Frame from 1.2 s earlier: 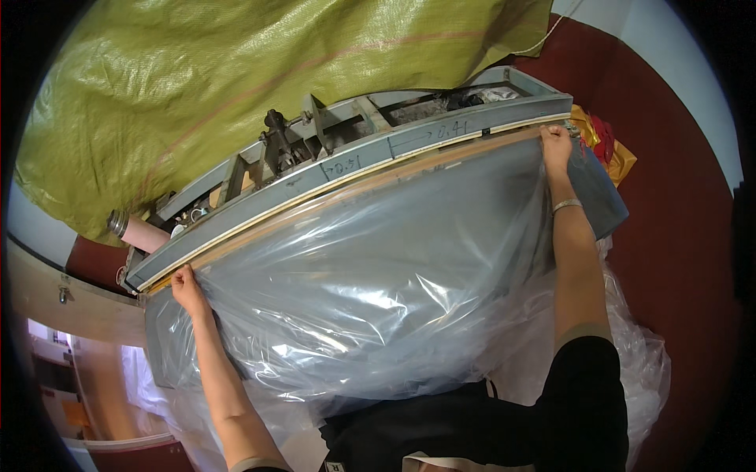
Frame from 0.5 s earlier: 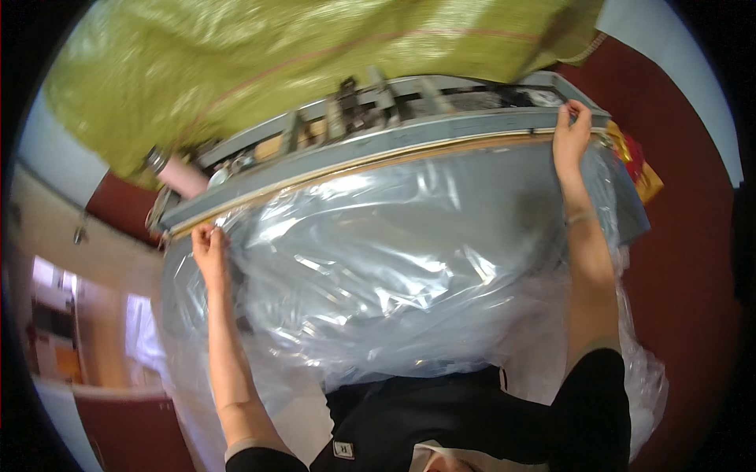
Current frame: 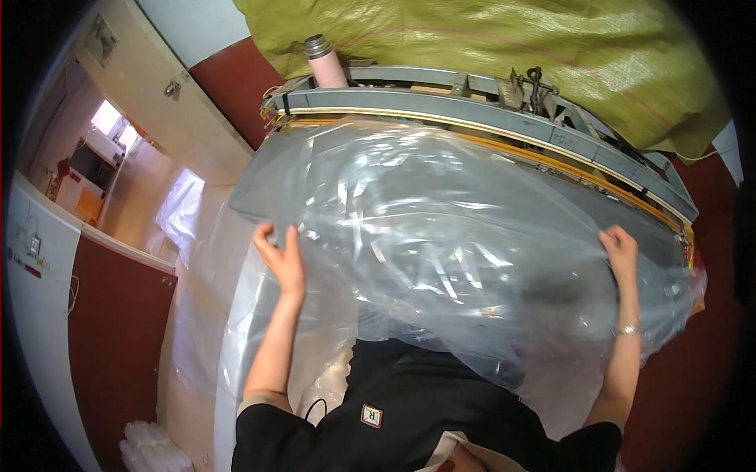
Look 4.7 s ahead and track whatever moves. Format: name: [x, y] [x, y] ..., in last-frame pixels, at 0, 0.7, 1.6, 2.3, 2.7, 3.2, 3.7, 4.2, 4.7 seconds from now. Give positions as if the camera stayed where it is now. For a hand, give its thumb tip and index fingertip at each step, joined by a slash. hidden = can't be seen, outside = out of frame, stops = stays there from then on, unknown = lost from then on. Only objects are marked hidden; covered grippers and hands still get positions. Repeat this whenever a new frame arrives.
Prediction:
large clear plastic bag: [455, 254] [496, 281] [529, 317] [533, 318] [543, 304] [511, 253] [501, 252] [502, 266] [509, 299]
left hand: [293, 229]/[274, 225] [347, 195]/[342, 190] [487, 220]/[490, 204] [481, 176]/[469, 176] [456, 151]/[452, 151] [340, 125]/[338, 131] [328, 125]/[329, 129] [352, 181]/[350, 177] [465, 238]/[477, 223]
right hand: [603, 235]/[608, 241] [651, 342]/[654, 350] [641, 391]/[640, 400] [646, 393]/[643, 402] [682, 347]/[679, 350] [659, 212]/[658, 219] [664, 216]/[662, 219] [661, 293]/[659, 301] [593, 237]/[598, 207]

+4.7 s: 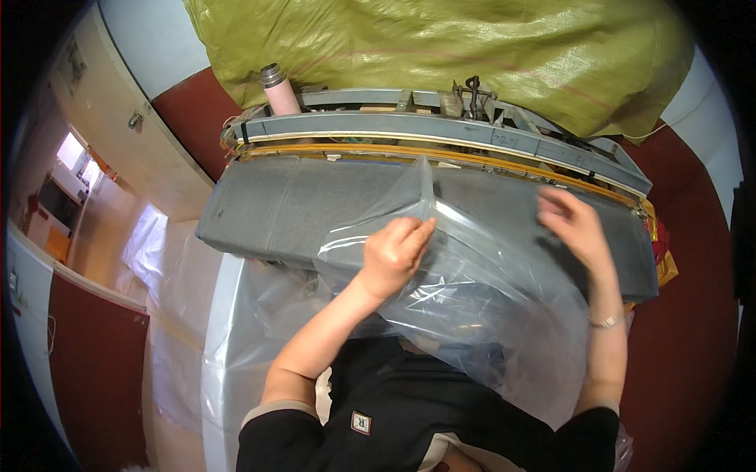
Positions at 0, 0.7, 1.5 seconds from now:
large clear plastic bag: [472, 289] [488, 271] [396, 259]
left hand: [423, 239]/[432, 223] [297, 307]/[297, 299] [236, 199]/[222, 190]
right hand: [545, 223]/[548, 195] [660, 139]/[653, 131] [645, 252]/[648, 259]

